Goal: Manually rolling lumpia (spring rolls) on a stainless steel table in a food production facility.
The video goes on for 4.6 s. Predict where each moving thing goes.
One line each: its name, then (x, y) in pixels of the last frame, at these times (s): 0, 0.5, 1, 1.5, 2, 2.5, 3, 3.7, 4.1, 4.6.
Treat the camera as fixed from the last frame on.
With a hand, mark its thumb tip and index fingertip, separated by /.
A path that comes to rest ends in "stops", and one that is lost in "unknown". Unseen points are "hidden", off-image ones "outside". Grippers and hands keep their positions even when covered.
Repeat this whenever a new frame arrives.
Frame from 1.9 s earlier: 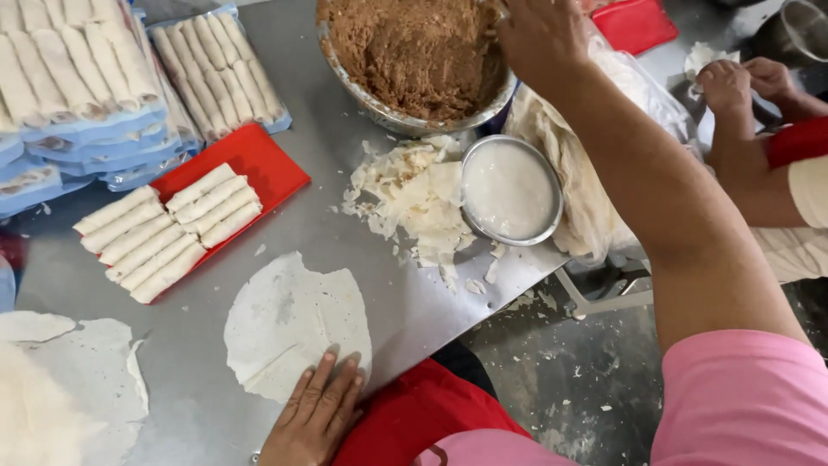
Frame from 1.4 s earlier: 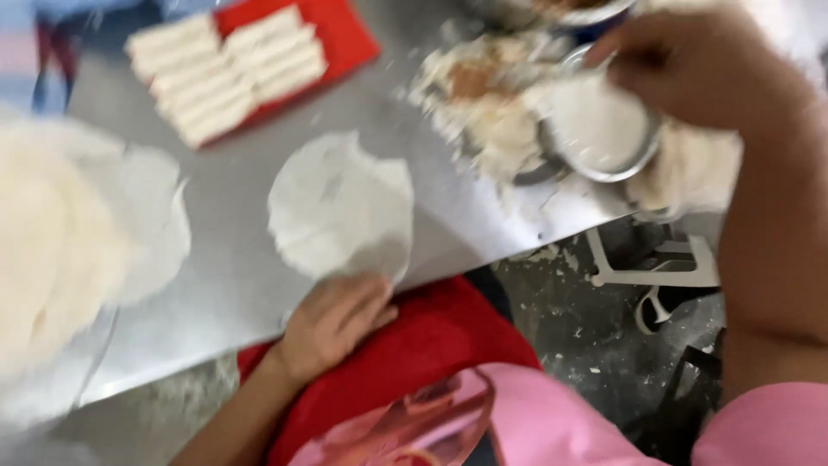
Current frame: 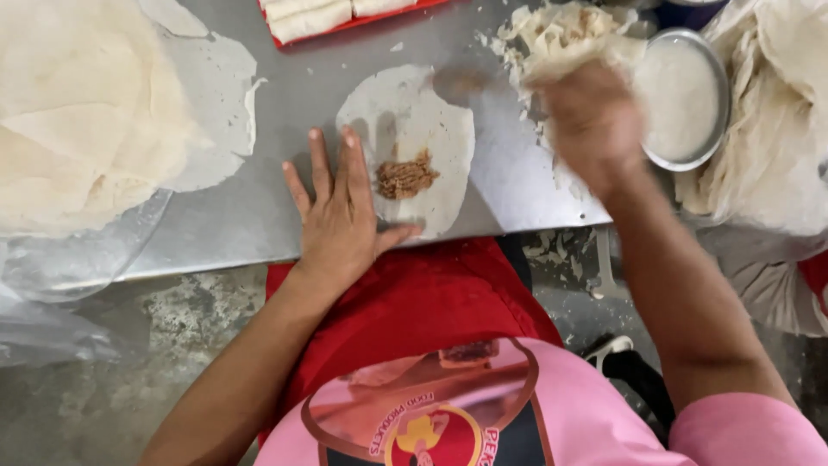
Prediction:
metal fork: (492, 82) hidden hidden hidden hidden hidden hidden outside stops
thin white lumpia wrapper: (406, 150) (404, 148) (410, 124) (410, 128) (416, 166) (414, 152) (416, 156) (407, 153) (411, 162) (415, 159)
left hand: (423, 237)/(353, 151) (394, 200)/(384, 200) (369, 182)/(381, 159) (367, 170)/(378, 150) (360, 201)/(375, 192) (399, 208)/(407, 188) (438, 222)/(432, 186) (433, 220)/(425, 188) (435, 221)/(426, 190) (438, 227)/(434, 192)
right hand: (586, 84)/(590, 84) outside/(707, 12) (422, 172)/(404, 155) (453, 172)/(443, 154) (485, 175)/(478, 186) (421, 219)/(419, 191) (631, 119)/(645, 99) (440, 196)/(417, 123) (405, 176)/(374, 106) (447, 179)/(432, 119)

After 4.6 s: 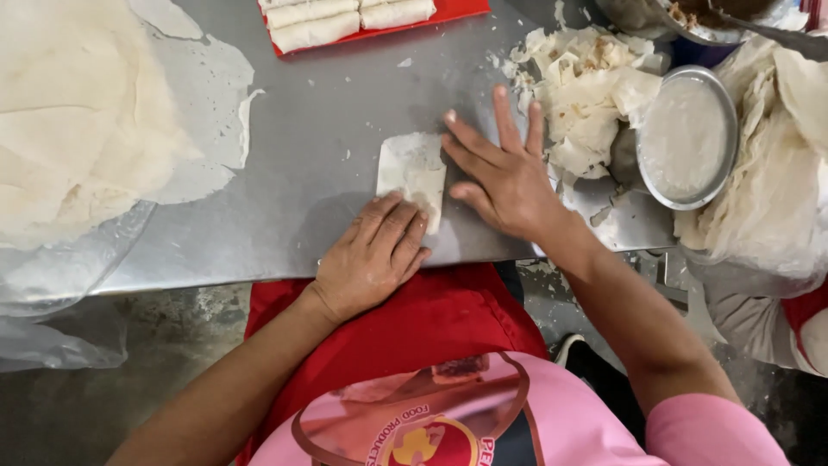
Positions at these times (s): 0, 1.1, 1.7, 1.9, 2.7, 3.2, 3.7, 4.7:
thin white lumpia wrapper: (411, 179) (408, 177) (410, 175) (411, 172) (414, 173) (420, 165) (425, 132) outside
red tray of lumpia: (370, 18) (370, 18) (370, 18) (370, 18) (370, 18) (370, 18) (370, 18) outside
left hand: (431, 251)/(429, 215) (397, 238)/(402, 211) (401, 216)/(401, 203) (403, 203)/(396, 199) (407, 192)/(405, 172) (409, 168)/(408, 146) (407, 94)/(406, 63) outside
right hand: (444, 203)/(432, 137) (417, 231)/(423, 215) (432, 202)/(431, 189) (422, 215)/(423, 204) (424, 186)/(424, 178) (430, 163)/(435, 154) (447, 95)/(452, 97) outside

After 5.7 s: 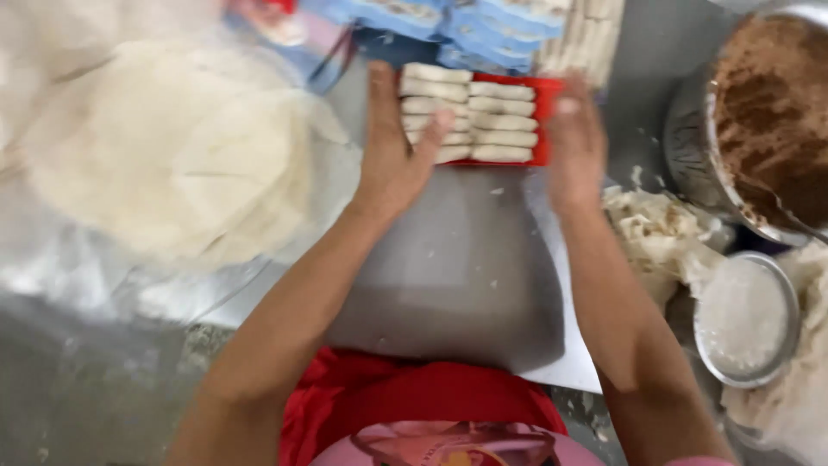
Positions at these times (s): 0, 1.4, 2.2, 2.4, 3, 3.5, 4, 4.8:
metal fork: (800, 225) (800, 225) (800, 225) (800, 225) (800, 225) (800, 225) (800, 225) outside
thin white lumpia wrapper: (331, 181) (570, 219) (509, 277) (496, 271) (503, 280) stops
left hand: (442, 129)/(385, 76) (514, 247)/(526, 251) (516, 288)/(514, 234) (534, 298)/(538, 248) (495, 315)/(465, 229) (489, 315)/(454, 230) (506, 348)/(521, 276) (526, 394)/(552, 361)
right hand: (564, 110)/(572, 83) (625, 273)/(618, 265) (503, 365)/(523, 319) (505, 361)/(527, 327) (593, 325)/(659, 286) (501, 271)/(523, 201) (739, 245)/(732, 209) outside

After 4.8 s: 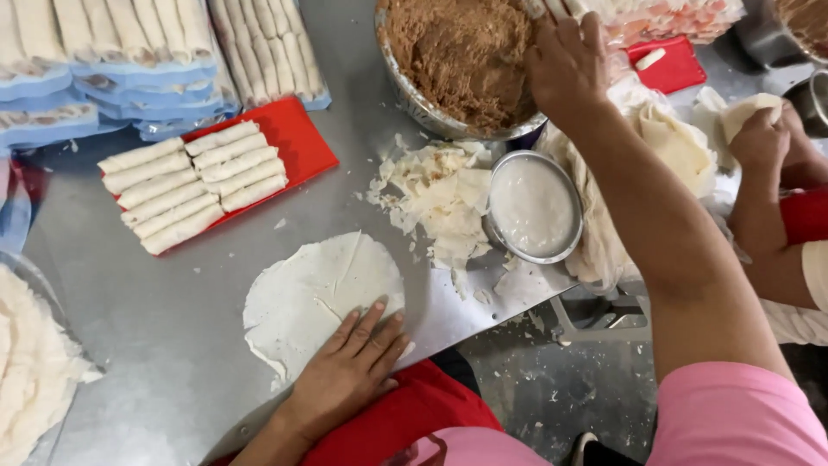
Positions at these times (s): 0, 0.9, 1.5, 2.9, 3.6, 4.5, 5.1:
metal fork: (537, 13) (376, 291) (370, 288) (569, 110) stops
left hand: (403, 379)/(406, 336) (355, 347)/(313, 294) (347, 359)/(289, 283) (306, 342)/(310, 324) (287, 335)/(291, 328) (331, 349)/(328, 319) (352, 350)/(337, 324)
right hand: (542, 58)/(543, 61) (425, 274)/(403, 277) (416, 278)/(396, 274) (363, 327)/(341, 316) (391, 307)/(397, 308) (339, 341)/(331, 327) (361, 265)/(356, 259)

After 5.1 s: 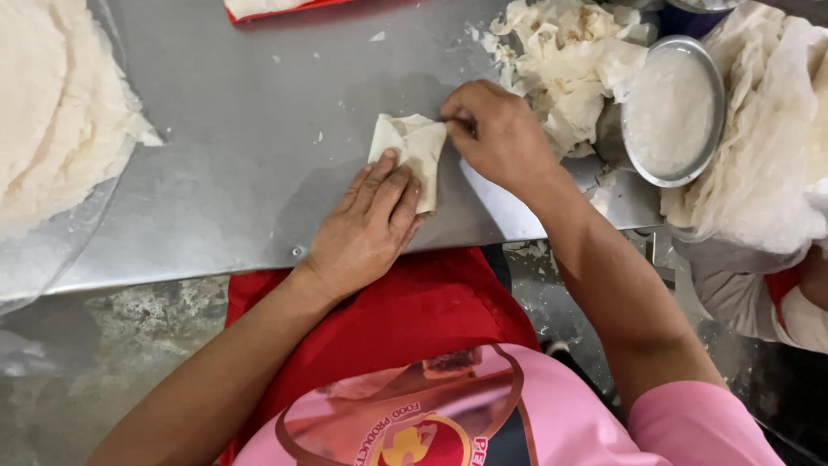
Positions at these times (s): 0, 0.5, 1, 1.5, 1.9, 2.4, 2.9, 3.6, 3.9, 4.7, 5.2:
thin white lumpia wrapper: (409, 158) (414, 157) (401, 156) (404, 161) (397, 159) (409, 162) (410, 156) (413, 151) (413, 150) (420, 139) (418, 127)
left hand: (423, 214)/(417, 180) (426, 210)/(422, 180) (404, 202)/(411, 177) (406, 202)/(410, 177) (412, 206)/(412, 175) (423, 226)/(417, 183) (392, 202)/(402, 176) (397, 170)/(392, 170) (399, 175)/(401, 164) (408, 163)/(415, 140) (410, 120)/(401, 86)
right hand: (454, 124)/(452, 114) (636, 103)/(674, 84) (427, 213)/(392, 130) (410, 169)/(380, 106) (405, 175)/(375, 110) (434, 175)/(430, 115) (421, 186)/(420, 178) (436, 177)/(436, 170) (432, 172)/(428, 162) (427, 145)/(423, 147) (426, 118)/(432, 120)

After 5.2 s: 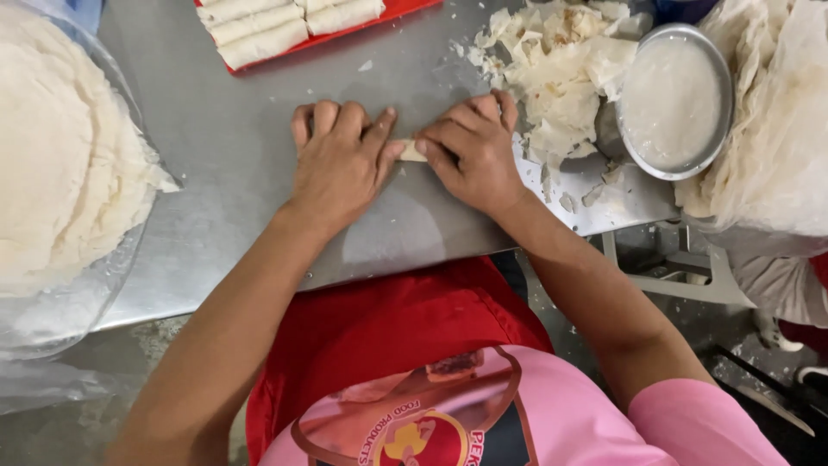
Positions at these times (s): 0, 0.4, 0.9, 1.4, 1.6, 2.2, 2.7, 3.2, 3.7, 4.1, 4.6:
thin white lumpia wrapper: (409, 150) (406, 142) (409, 139) (417, 158) (397, 161) (372, 71) outside outside (292, 16) (336, 7) (336, 7)
red tray of lumpia: (310, 25) (310, 25) (310, 25) (310, 25) (310, 25) (310, 25) outside (301, 31) (314, 66) (312, 62) (321, 50)
blue printed plastic bag: hidden hidden hidden hidden hidden outside outside outside outside outside (351, 136)
left hand: (400, 144)/(390, 113) (399, 146)/(396, 113) (408, 140)/(417, 116) (385, 182)/(392, 140) (370, 168)/(378, 139) (346, 43)/(357, 58) (398, 61)/outside (339, 112)/outside (328, 116)/(247, 13) outside (343, 149)/(351, 142)
right hand: (415, 141)/(422, 142) (409, 141)/(417, 126) (422, 142)/(413, 123) (434, 166)/(419, 134) (413, 195)/(398, 137) (375, 82)/(362, 43) outside outside (309, 65)/outside (373, 12)/outside (387, 184)/(402, 58)

